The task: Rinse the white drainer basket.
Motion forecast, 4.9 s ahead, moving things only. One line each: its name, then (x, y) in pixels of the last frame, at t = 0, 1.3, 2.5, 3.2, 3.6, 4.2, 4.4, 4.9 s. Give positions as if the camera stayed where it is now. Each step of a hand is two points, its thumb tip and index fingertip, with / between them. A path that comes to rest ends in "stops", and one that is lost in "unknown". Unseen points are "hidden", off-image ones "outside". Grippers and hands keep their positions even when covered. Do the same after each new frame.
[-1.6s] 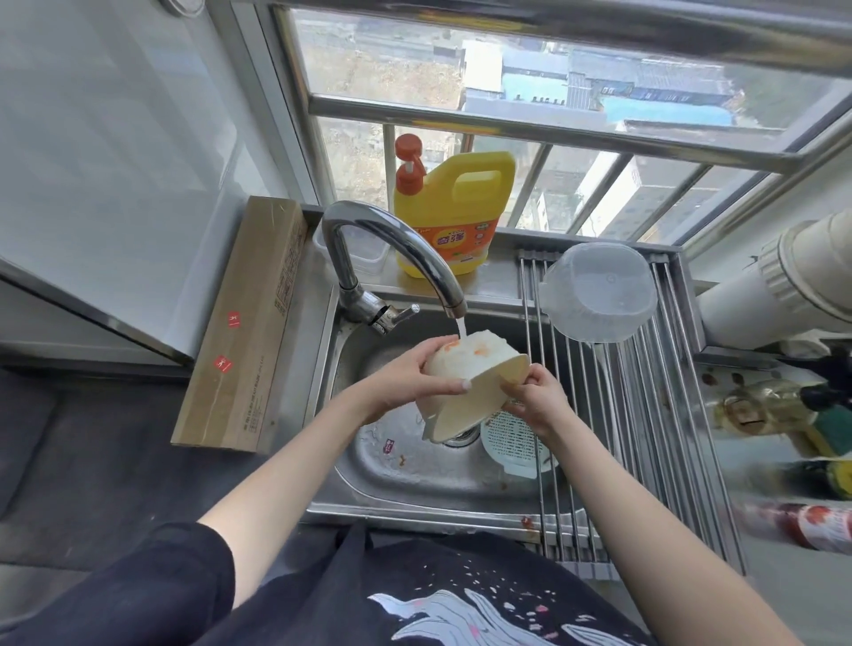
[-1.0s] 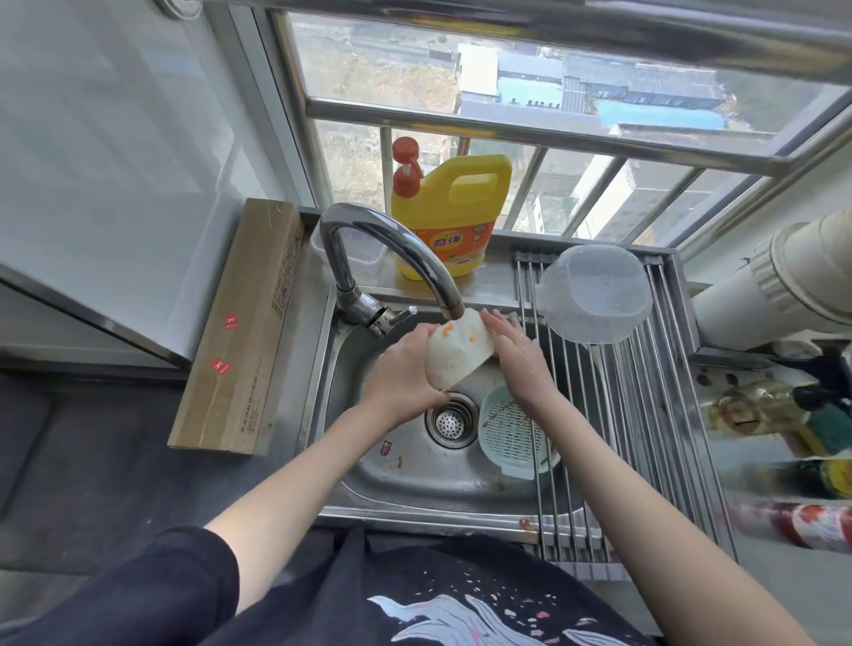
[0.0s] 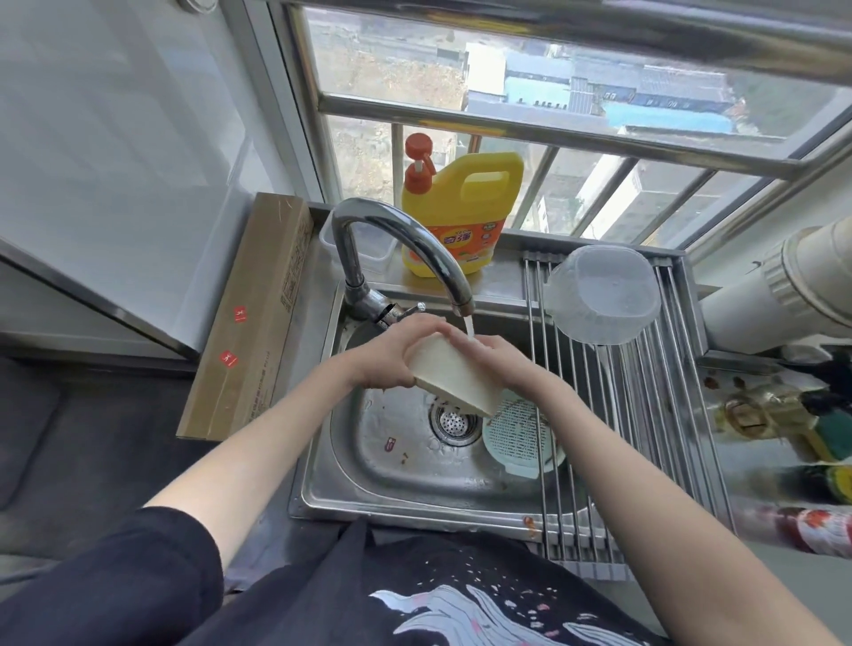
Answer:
white drainer basket: (454, 373) (438, 372) (463, 388) (468, 387) (457, 371) (460, 369) (479, 344) (467, 364)
left hand: (409, 380)/(450, 334) (418, 297)/(441, 324) (451, 296)/(458, 338) (466, 320)/(458, 353) (450, 308)/(448, 341) (465, 297)/(479, 326) (465, 282)/(499, 298) (465, 366)/(486, 345)
right hand: (447, 333)/(445, 354) (450, 331)/(458, 327) (477, 322)/(487, 348) (497, 320)/(492, 351) (475, 312)/(472, 334) (503, 347)/(496, 340) (487, 326)/(471, 331) (483, 362)/(473, 367)

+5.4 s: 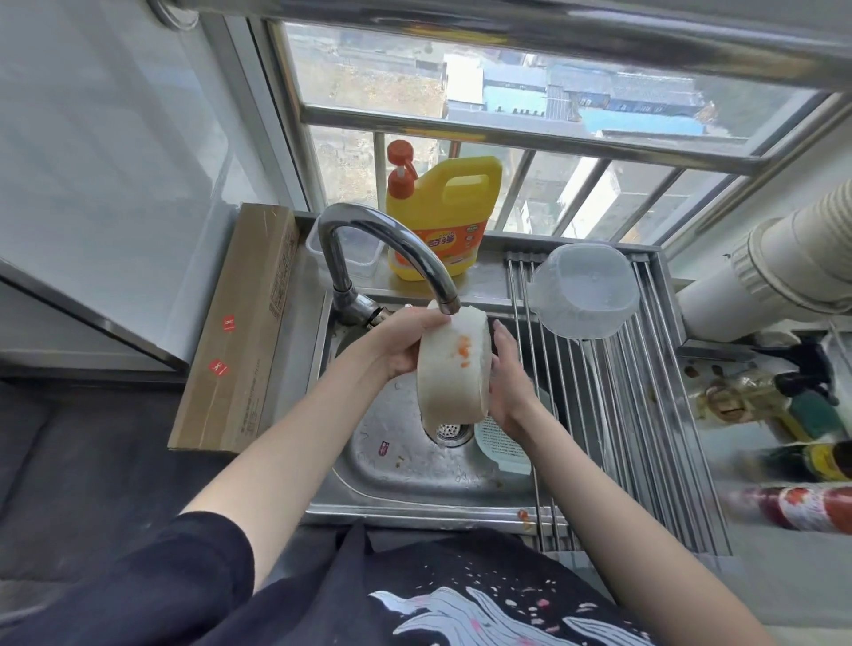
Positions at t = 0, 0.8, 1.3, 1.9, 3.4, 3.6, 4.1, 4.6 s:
white drainer basket: (454, 366) (444, 383) (417, 326) (445, 363) (471, 333) (468, 340) (447, 364) (447, 362)
left hand: (455, 317)/(464, 321) (444, 333)/(457, 338) (412, 288)/(430, 295) (470, 308)/(455, 318) (437, 309)/(456, 322) (436, 316)/(461, 331) (409, 331)/(412, 336) (405, 356)/(405, 336)
right hand: (489, 324)/(488, 328) (456, 338)/(459, 306) (423, 315)/(415, 285) (461, 313)/(447, 327) (528, 343)/(512, 332) (543, 321)/(516, 326) (497, 318)/(482, 331) (483, 344)/(472, 315)

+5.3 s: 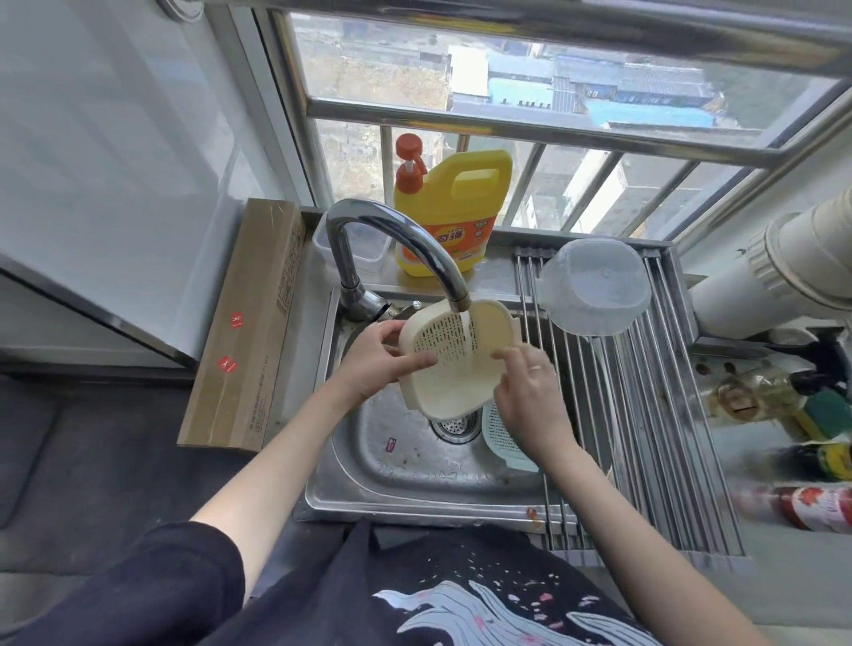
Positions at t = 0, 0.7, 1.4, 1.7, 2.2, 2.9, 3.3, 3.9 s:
white drainer basket: (458, 358) (446, 367) (453, 401) (465, 393) (472, 361) (476, 390) (488, 379) (516, 443)
left hand: (435, 358)/(421, 326) (400, 363)/(407, 371) (405, 408)/(426, 375) (446, 398)/(454, 331) (414, 327)/(436, 338) (419, 314)/(441, 346) (435, 329)/(451, 345) (422, 375)/(442, 395)
right hand: (507, 377)/(501, 349) (503, 390)/(494, 339) (488, 368)/(487, 370) (506, 384)/(500, 356) (517, 414)/(522, 357) (536, 391)/(501, 374) (559, 391)/(502, 387) (569, 402)/(549, 415)

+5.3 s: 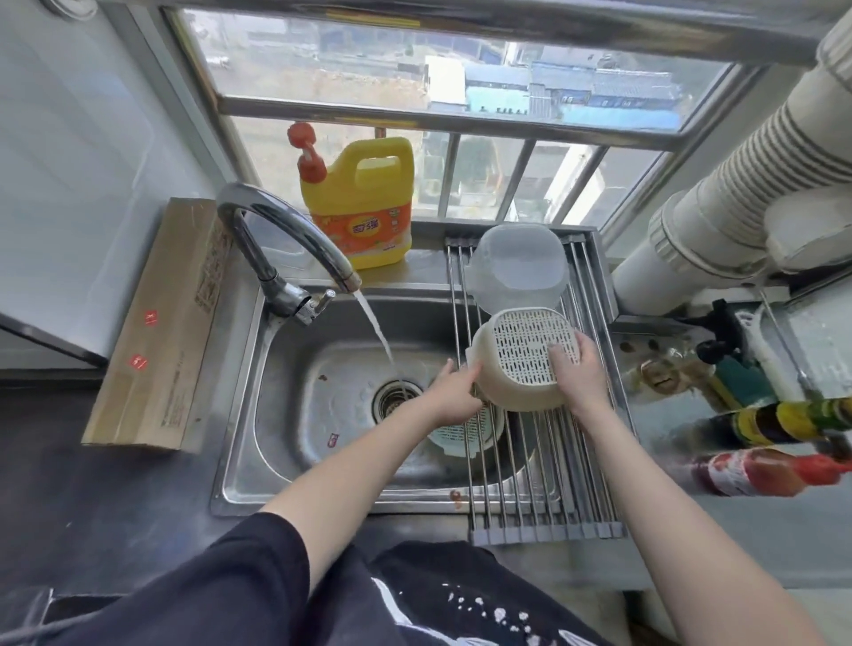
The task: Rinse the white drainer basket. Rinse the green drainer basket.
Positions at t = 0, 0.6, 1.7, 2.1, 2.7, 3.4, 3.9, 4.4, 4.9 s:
green drainer basket: (465, 422) (465, 422) (385, 386) (347, 368) (350, 371) (359, 368) (362, 376) (368, 383) (374, 373)
left hand: (476, 400)/(478, 356) (362, 402)/(389, 409) (347, 391)/(340, 408) (322, 385)/(309, 366) (309, 365)/(292, 355) (322, 361)/(310, 349) (325, 366)/(318, 361) (324, 371)/(318, 365) (333, 364)/(321, 349)
right hand: (550, 343)/(567, 331) (414, 421)/(411, 412) (389, 431)/(396, 438) (368, 413)/(359, 394) (396, 404)/(354, 385) (405, 383)/(371, 359) (405, 377)/(363, 333) (398, 432)/(372, 411) (416, 389)/(383, 355)

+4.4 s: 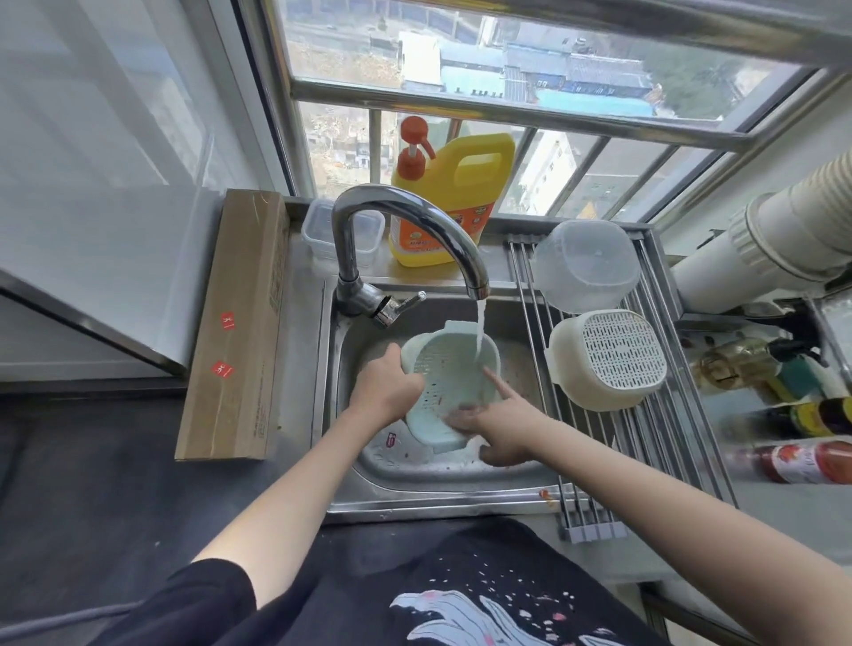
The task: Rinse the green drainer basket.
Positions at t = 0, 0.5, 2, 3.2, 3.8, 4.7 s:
green drainer basket: (450, 385) (457, 375) (481, 374) (494, 340) (475, 327) (468, 373)
left hand: (415, 375)/(406, 369) (426, 368)/(412, 353) (437, 401)/(454, 389) (456, 356)/(447, 340) (450, 352)/(448, 346) (418, 391)/(432, 411)
right hand: (485, 434)/(451, 412) (500, 390)/(462, 356) (481, 409)/(443, 402) (472, 422)/(469, 365) (446, 414)/(443, 361) (492, 403)/(475, 356)

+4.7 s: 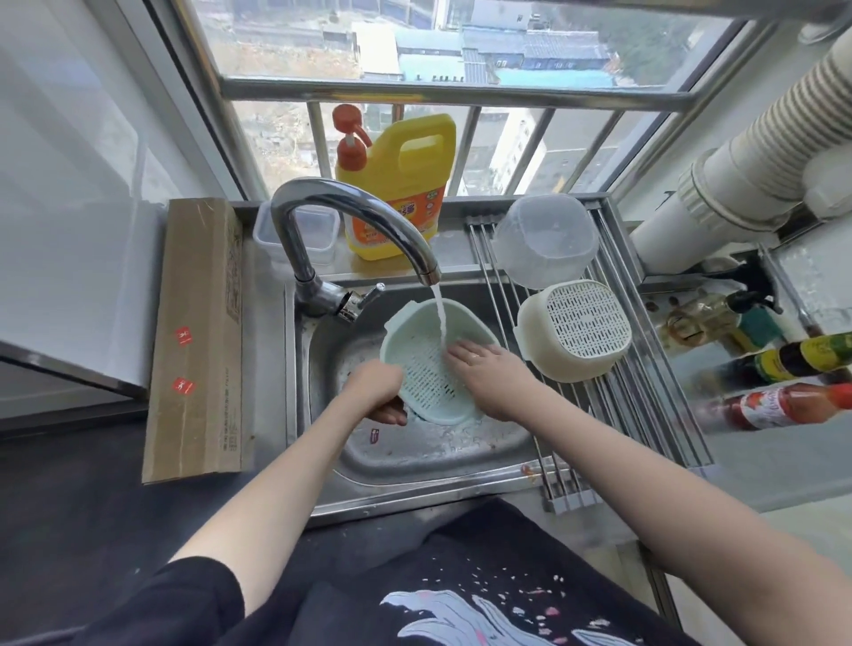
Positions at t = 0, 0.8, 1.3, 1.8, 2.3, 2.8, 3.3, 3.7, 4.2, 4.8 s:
green drainer basket: (438, 360) (414, 357) (419, 358) (454, 330) (438, 340) (416, 344) (422, 327) (431, 326) (441, 348) (450, 344)
left hand: (389, 384)/(405, 402) (362, 365)/(372, 375) (377, 389)/(391, 394) (437, 392)/(450, 397) (407, 386)/(418, 382) (367, 359)/(377, 368) (384, 337)/(382, 344) (394, 340)/(370, 335) (404, 429)/(426, 401) (396, 337)/(374, 330)
right hand: (464, 387)/(443, 342) (455, 372)/(435, 330) (424, 387)/(411, 370) (389, 349)/(421, 308) (456, 387)/(480, 384) (464, 349)/(440, 317) (462, 348)/(477, 339) (479, 336)/(481, 308) (490, 343)/(491, 306) (497, 347)/(495, 335)

